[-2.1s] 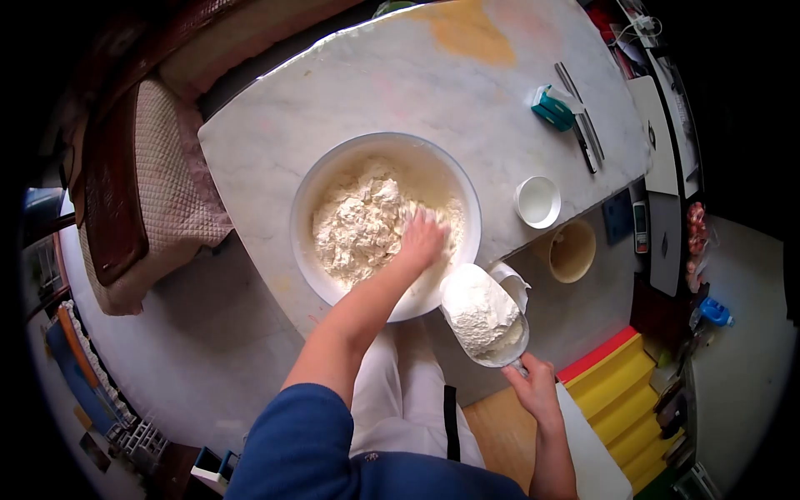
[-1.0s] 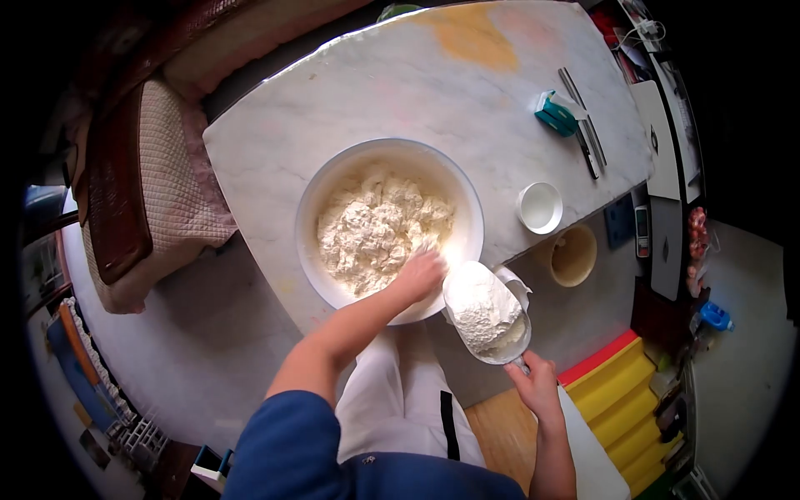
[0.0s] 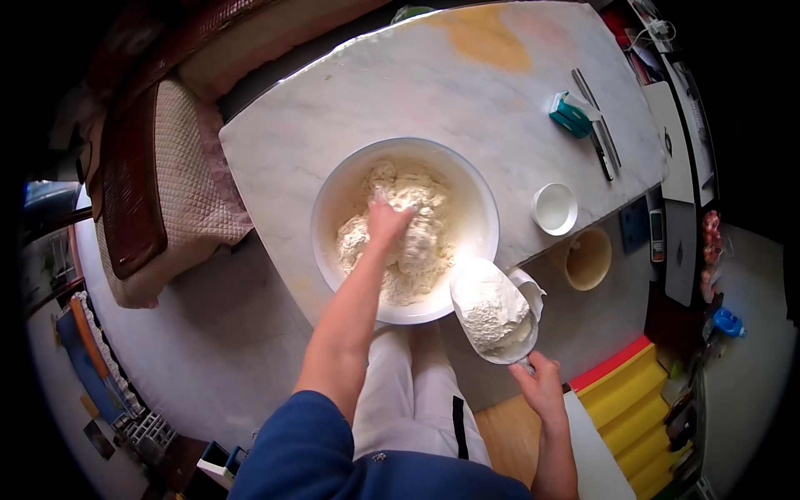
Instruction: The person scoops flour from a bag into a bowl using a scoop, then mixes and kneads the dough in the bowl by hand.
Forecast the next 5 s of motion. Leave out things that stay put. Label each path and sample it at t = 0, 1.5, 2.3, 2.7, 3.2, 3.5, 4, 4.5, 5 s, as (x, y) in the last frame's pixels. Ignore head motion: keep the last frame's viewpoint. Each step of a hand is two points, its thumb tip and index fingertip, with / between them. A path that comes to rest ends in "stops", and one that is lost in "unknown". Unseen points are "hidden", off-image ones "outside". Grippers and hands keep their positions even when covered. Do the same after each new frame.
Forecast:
shaggy dough: (400, 234) (420, 236) (425, 226) (410, 228) (412, 225) (410, 221) (411, 222) (411, 231) (414, 229)
left hand: (412, 210)/(378, 192) (409, 189)/(393, 177) (403, 211)/(395, 206) (357, 217)/(338, 214) (403, 254)/(412, 254) (379, 213)/(406, 209) (415, 210)/(378, 194) (394, 287)/(401, 273) (393, 214)/(376, 197)

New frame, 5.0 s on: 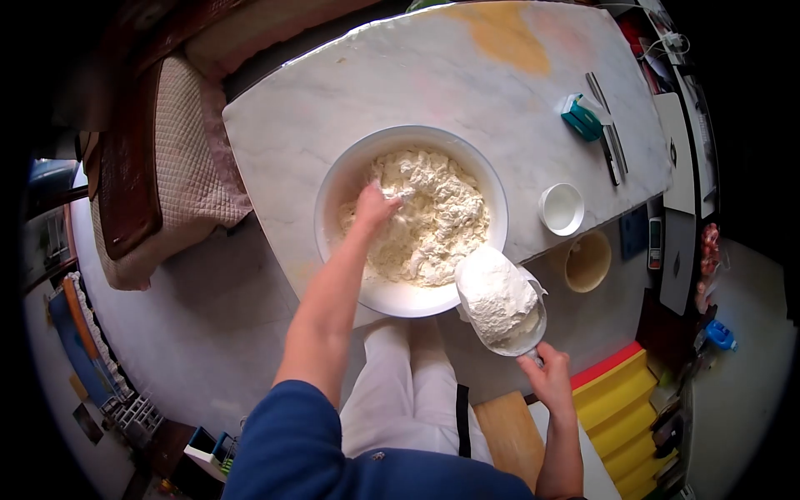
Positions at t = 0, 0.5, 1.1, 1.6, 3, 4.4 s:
metal scoop filled with flour: (501, 301) (499, 297) (506, 298) (518, 298) (522, 299) (513, 300)
shaggy dough: (421, 217) (420, 223) (421, 219) (421, 224) (415, 228) (404, 221)
left hand: (401, 202)/(385, 183) (407, 288)/(410, 261) (423, 169)/(432, 162) (373, 212)/(357, 209) (465, 202)/(453, 192) (467, 255)/(474, 235)

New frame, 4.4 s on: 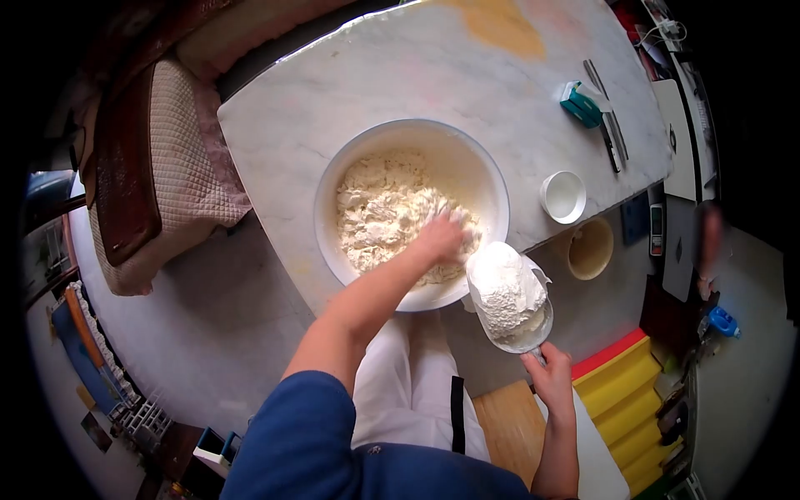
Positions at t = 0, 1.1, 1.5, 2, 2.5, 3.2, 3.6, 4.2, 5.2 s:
shaggy dough: (396, 217) (398, 209) (398, 215) (408, 217) (407, 219) (425, 223) (422, 225) (429, 219) (425, 214)
left hand: (463, 250)/(470, 229) (461, 222)/(462, 214) (416, 261)/(423, 254) (380, 228)/(366, 200) (452, 248)/(445, 218) (445, 210)/(428, 206) (482, 217)/(447, 202) (423, 204)/(412, 207) (410, 182)/(403, 161)

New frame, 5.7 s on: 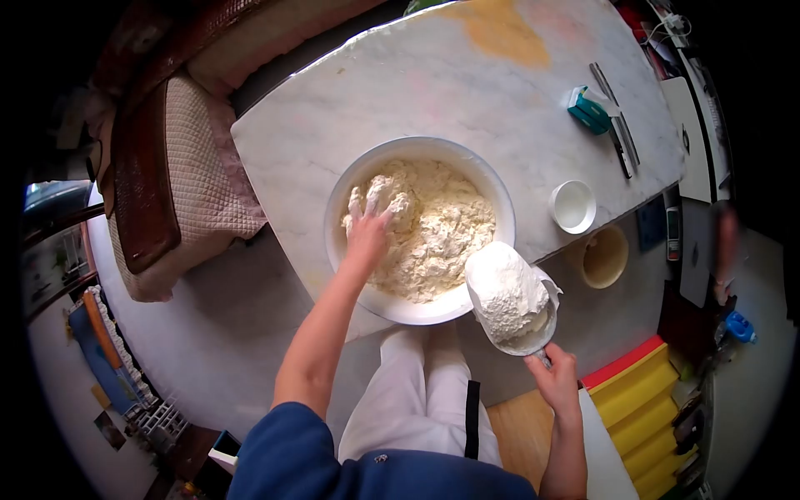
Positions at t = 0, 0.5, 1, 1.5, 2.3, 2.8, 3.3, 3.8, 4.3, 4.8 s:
metal scoop filled with flour: (511, 299) (511, 299) (511, 299) (511, 300) (515, 299) (515, 298) (516, 298) (524, 288) stops
left hand: (379, 231)/(389, 208) (439, 287)/(428, 251) (388, 260)/(395, 241) (380, 250)/(388, 225) (441, 271)/(443, 250) (402, 277)/(409, 267) (451, 265)/(447, 233) (460, 278)/(458, 257) (444, 252)/(450, 235) (446, 289)/(449, 272)
right hand: (528, 355)/(533, 351) (526, 357)/(530, 351) (528, 357)/(531, 350) (528, 357)/(533, 349) (533, 357)/(537, 351) (531, 356)/(535, 348) (532, 355)/(535, 349) (540, 346)/(543, 342) stops

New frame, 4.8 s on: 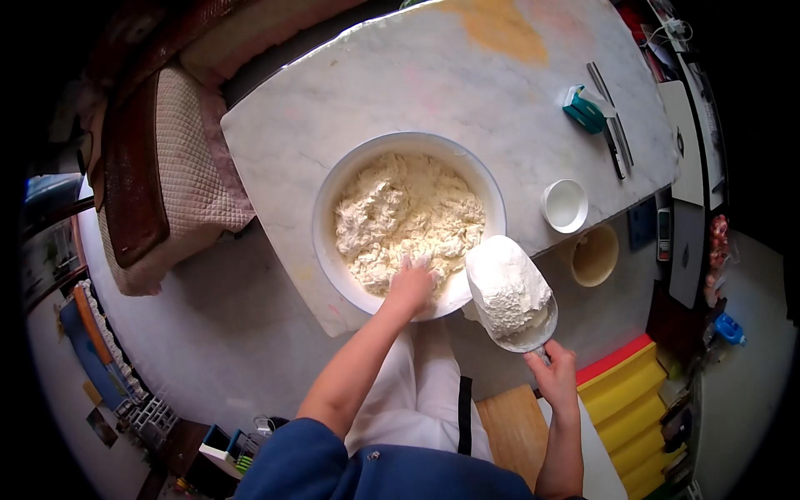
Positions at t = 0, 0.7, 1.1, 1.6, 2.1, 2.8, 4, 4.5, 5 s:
metal scoop filled with flour: (511, 294) (526, 296) (525, 297) (513, 298) (521, 301) (511, 291) (496, 287) (497, 289) (505, 289)
left hand: (430, 291)/(433, 273) (452, 267)/(468, 234) (445, 199)/(449, 183) (453, 267)/(470, 248) (469, 230)/(455, 199) (434, 216)/(427, 194) (469, 237)/(465, 227) (379, 190)/(378, 189) (444, 172)/(445, 173)
right hand: (527, 352)/(531, 346) (538, 353)/(542, 350) (539, 355)/(543, 349) (531, 355)/(535, 349) (536, 357)/(540, 352) (531, 349)/(534, 343) (513, 347)/(518, 343) (509, 351)/(514, 347) (517, 350)/(522, 348)

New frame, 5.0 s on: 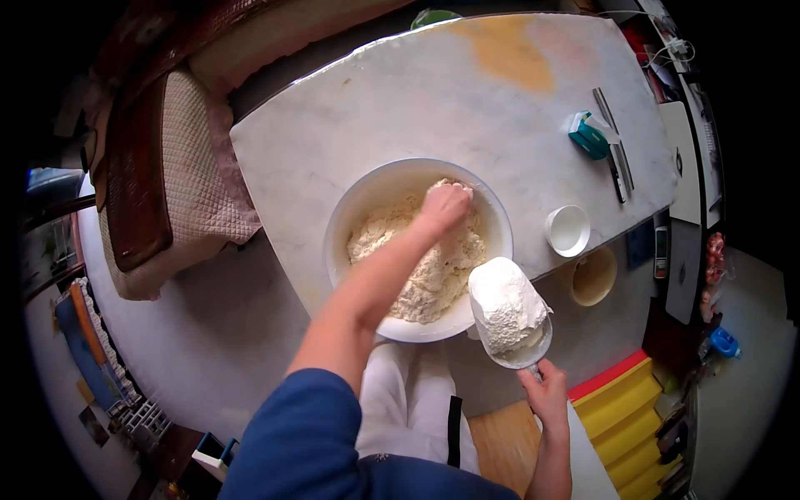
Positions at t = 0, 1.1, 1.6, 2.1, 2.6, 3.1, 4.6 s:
shaggy dough: (419, 256) (419, 255) (418, 255) (417, 256) (422, 258) (418, 258) (410, 270)
left hand: (453, 197)/(453, 198) (387, 215)/(385, 208) (364, 275)/(368, 278) (384, 296)/(379, 294) (373, 202)/(367, 212) (371, 245)/(366, 255) (400, 292)/(416, 270)

